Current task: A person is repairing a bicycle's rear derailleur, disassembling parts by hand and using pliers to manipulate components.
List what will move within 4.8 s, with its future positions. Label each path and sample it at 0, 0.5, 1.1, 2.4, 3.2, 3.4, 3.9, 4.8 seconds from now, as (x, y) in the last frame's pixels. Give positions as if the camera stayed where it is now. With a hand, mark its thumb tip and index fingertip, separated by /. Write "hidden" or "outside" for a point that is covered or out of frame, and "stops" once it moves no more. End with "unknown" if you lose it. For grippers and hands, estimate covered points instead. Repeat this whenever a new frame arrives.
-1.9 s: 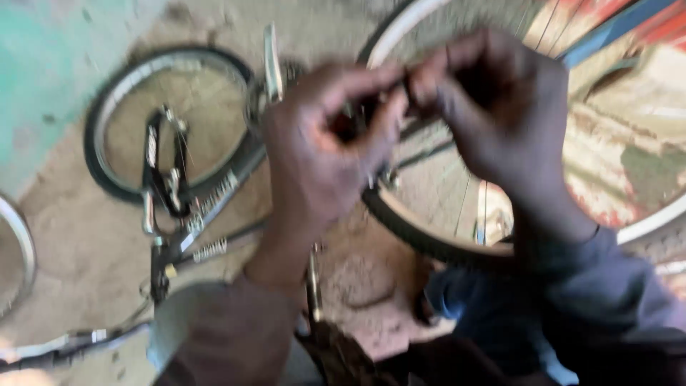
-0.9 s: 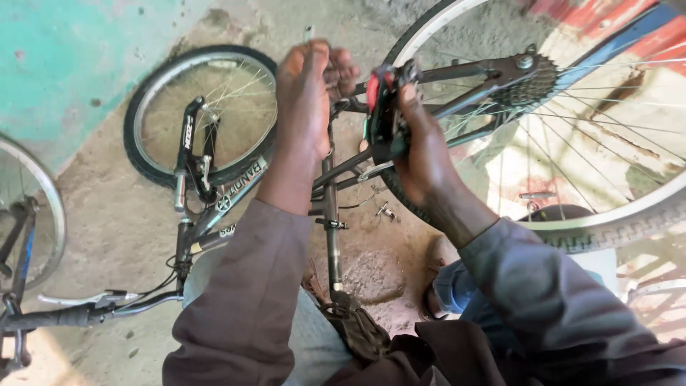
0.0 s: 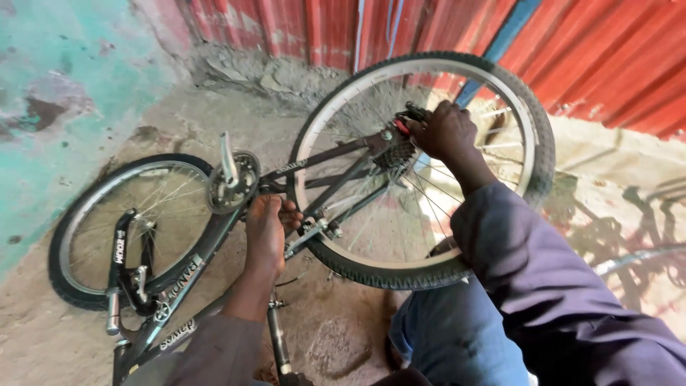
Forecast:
black and red rear derailleur: (413, 119) (419, 134) (428, 127) (403, 138) stops
small black bolt: hidden hidden hidden (512, 185) (201, 206) (202, 208) (204, 213) (204, 217)
flat metal wrench: hidden hidden hidden (535, 221) (243, 196) (250, 201) (244, 219) (245, 222)
left hand: (275, 196)/(285, 201) (405, 120)/(403, 120) (449, 125)/(452, 121) (513, 197)/(511, 181) (199, 222)/(207, 193) (204, 220)/(207, 198) (220, 227)/(197, 210) (220, 230)/(196, 212)
right hand: (399, 124)/(434, 122) (429, 163)/(433, 120) (531, 164)/(536, 166) (533, 220)/(537, 224) (245, 211)/(243, 210) (256, 218)/(249, 217) (258, 228)/(234, 203) (247, 229)/(230, 210)

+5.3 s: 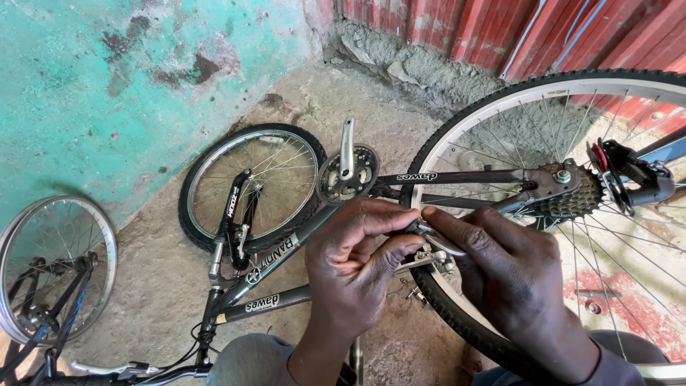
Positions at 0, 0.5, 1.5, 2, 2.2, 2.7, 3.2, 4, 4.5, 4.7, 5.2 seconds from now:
small black bolt: (415, 225) (416, 226) (414, 218) (427, 223) (435, 216) (444, 209) (440, 207) (428, 203) (441, 203) (446, 204) (458, 204)
flat metal wrench: (443, 243) (444, 240) (456, 225) (481, 231) (495, 226) (490, 222) (462, 224) (468, 199) (425, 181) (461, 184) (536, 211)
left hand: (419, 242)/(409, 221) (428, 241)/(415, 221) (406, 223)/(416, 209) (421, 231)/(421, 214) (434, 238)/(430, 212) (445, 228)/(442, 195) (449, 224)/(442, 201) (428, 215)/(420, 192) (414, 197)/(422, 190) (434, 202)/(430, 189) (454, 214)/(455, 187)
right hand: (456, 253)/(430, 212) (437, 252)/(430, 225) (449, 239)/(439, 230) (434, 236)/(440, 222) (441, 231)/(452, 222) (467, 221)/(470, 205) (462, 225)/(456, 204) (461, 215)/(455, 202) (453, 211)/(461, 161) (449, 229)/(446, 189) (480, 210)/(464, 197)

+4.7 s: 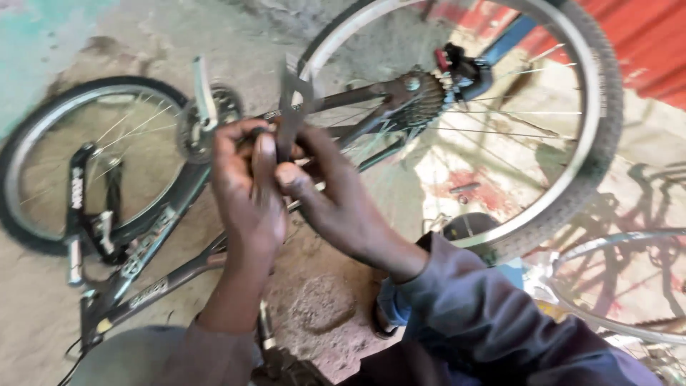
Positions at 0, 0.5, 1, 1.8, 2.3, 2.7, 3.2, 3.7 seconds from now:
small black bolt: (269, 142) (287, 140) (283, 155) (285, 154) (286, 156) (285, 156) hidden hidden
flat metal wrench: (289, 116) (366, 132) (394, 172) (398, 185) (402, 193) (376, 145) (352, 126) (298, 204)
left hand: (268, 143)/(263, 128) (283, 151)/(275, 120) (288, 163)/(274, 148) (291, 168)/(275, 159) (288, 169)/(273, 158) (284, 167)/(282, 162) (264, 164)/(261, 163) (179, 174)/(171, 172)
right hand: (280, 170)/(277, 125) (312, 142)/(295, 130) (289, 174)/(292, 149) (300, 172)/(296, 150) (299, 177)/(297, 159) (297, 161)/(291, 150) (289, 139)/(289, 141) (262, 220)/(255, 220)

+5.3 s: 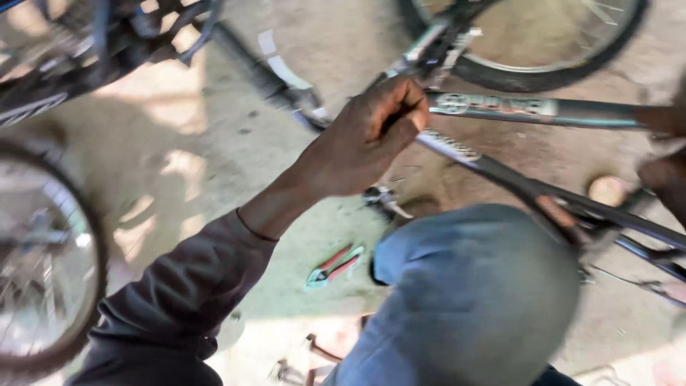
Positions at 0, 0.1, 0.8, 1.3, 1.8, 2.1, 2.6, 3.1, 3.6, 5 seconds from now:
red-handled cutting pliers: (334, 266) (334, 266) (323, 219) outside outside outside outside outside hidden outside
left hand: (421, 118)/(421, 123) (376, 138)/(372, 142) (308, 237)/(311, 223) (545, 137)/(569, 114) outside outside outside outside outside outside

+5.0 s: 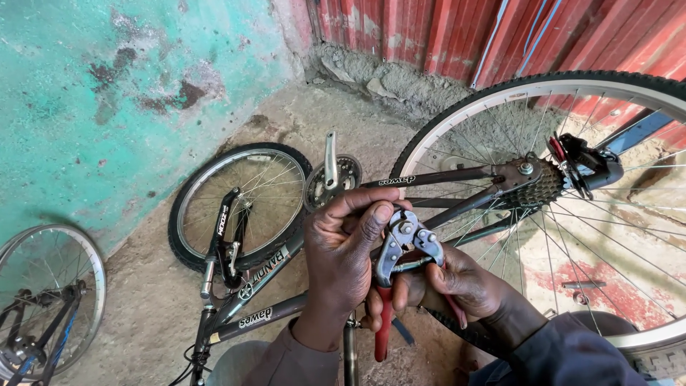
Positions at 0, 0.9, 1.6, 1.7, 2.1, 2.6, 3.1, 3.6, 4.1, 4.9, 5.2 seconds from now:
left hand: (387, 212)/(392, 195) (394, 215)/(396, 199) (376, 206)/(378, 186) (379, 207)/(379, 186) (385, 212)/(381, 190) (387, 212)/(386, 196) (385, 209)/(383, 190) (390, 213)/(387, 191) (384, 209)/(380, 190) (388, 212)/(385, 197) (391, 216)/(390, 198)
right hand: (432, 272)/(386, 260) (427, 267)/(420, 313) (425, 276)/(396, 295) (428, 272)/(398, 281) (430, 267)/(392, 263) (432, 259)/(409, 300) (417, 261)/(423, 289) (425, 257)/(422, 293) (425, 257)/(407, 280) (439, 254)/(415, 297) (437, 254)/(417, 298)

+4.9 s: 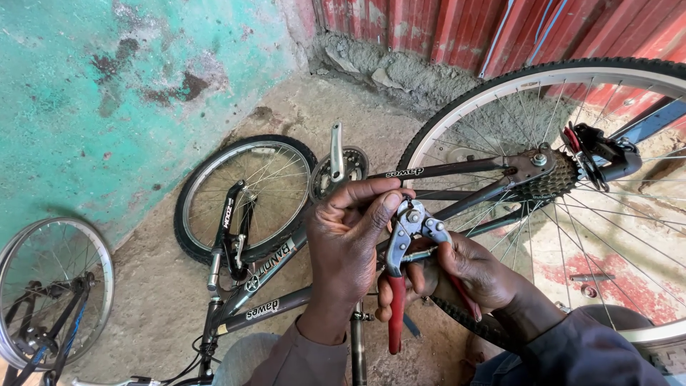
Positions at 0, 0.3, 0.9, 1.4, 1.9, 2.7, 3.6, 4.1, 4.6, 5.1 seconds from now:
small black bolt: (407, 198) (409, 200) (406, 198) (408, 201) (409, 203) (405, 207) (407, 202) (408, 205) (404, 208) (366, 194)
red-handled cutting pliers: (420, 256) (422, 259) (421, 259) (421, 261) (421, 265) (424, 266) (420, 261) (425, 263) (424, 286) (416, 257)
left hand: (394, 203)/(391, 187) (397, 206)/(397, 188) (396, 206)/(393, 187) (395, 207)/(397, 191) (400, 209)/(401, 191) (395, 212)/(397, 193) (395, 206)/(397, 191) (399, 211)/(400, 193) (397, 212)/(397, 195) (361, 192)/(363, 182)
right hand: (447, 246)/(423, 289) (446, 245)/(425, 290) (451, 248)/(426, 293) (449, 249)/(424, 295) (453, 253)/(421, 290) (446, 251)/(435, 290) (445, 253)/(401, 257) (450, 250)/(430, 294) (436, 290)/(435, 325) (405, 267)/(417, 294)

